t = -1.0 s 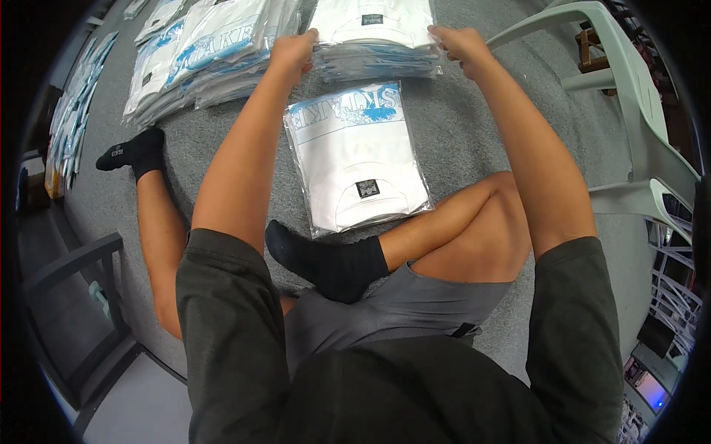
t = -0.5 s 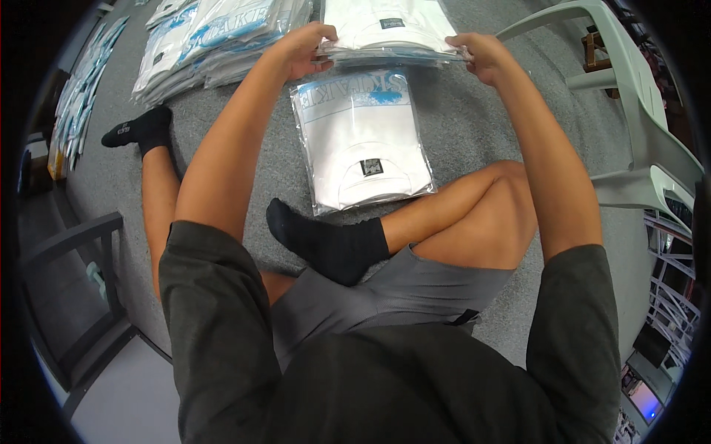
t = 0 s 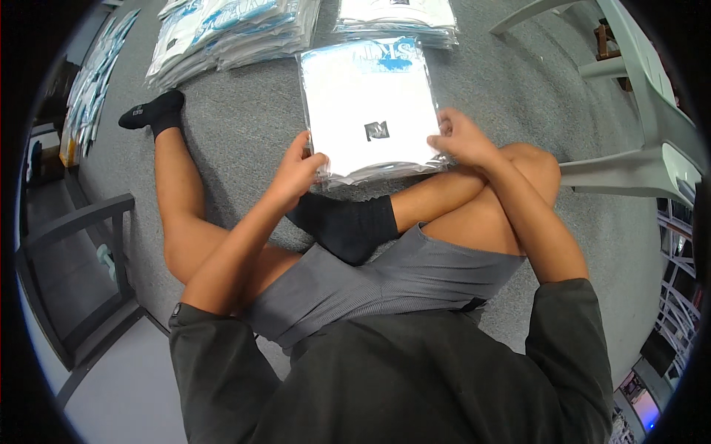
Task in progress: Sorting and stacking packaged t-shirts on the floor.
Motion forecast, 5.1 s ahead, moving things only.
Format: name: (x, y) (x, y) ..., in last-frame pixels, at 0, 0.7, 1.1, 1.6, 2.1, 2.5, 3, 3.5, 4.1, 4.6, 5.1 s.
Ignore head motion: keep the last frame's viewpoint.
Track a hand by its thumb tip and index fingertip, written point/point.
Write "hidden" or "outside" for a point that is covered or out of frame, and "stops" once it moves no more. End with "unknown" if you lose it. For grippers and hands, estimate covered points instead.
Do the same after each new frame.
bagged white t-shirts with blue print: (396, 11) outside (394, 1) (363, 72) (372, 102) (372, 102) (372, 102) hidden hidden hidden hidden
bagged white t-shirts with blue print: hidden hidden hidden hidden (397, 1) (392, 4) outside (362, 100) stops
left hand: (323, 154)/(321, 132) (347, 2)/(328, 13) (349, 4)/(347, 10) (304, 122)/(297, 105) (319, 63)/(296, 44) (351, 15)/(344, 24) outside (302, 122)/(299, 121) (301, 75)/(274, 72) (308, 75)/(284, 71) (331, 84)/(317, 58)
right hand: (429, 135)/(434, 119) (441, 11)/(452, 18) (444, 11)/(448, 14) (432, 118)/(437, 90) (451, 47)/(461, 44) (436, 22)/(443, 32) outside/(455, 3) (443, 122)/(446, 112) (380, 70)/(396, 31) unknown

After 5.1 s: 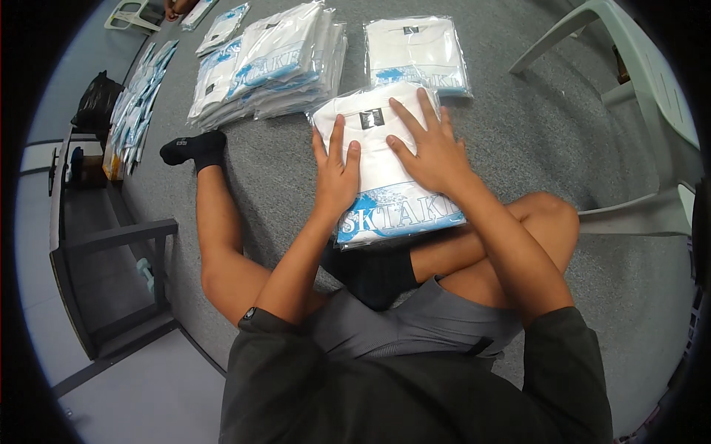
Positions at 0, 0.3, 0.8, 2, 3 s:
bagged white t-shirts with blue print: (386, 162) (384, 162) (391, 159) (386, 128) (373, 205)
left hand: (357, 145)/(343, 118) (361, 144)/(345, 118) (343, 138)/(303, 128) (322, 159)/(340, 156) (313, 210)/(344, 195)
right hand: (392, 141)/(397, 105) (397, 142)/(400, 104) (440, 122)/(471, 112) (434, 179)/(431, 143) (424, 193)/(419, 182)

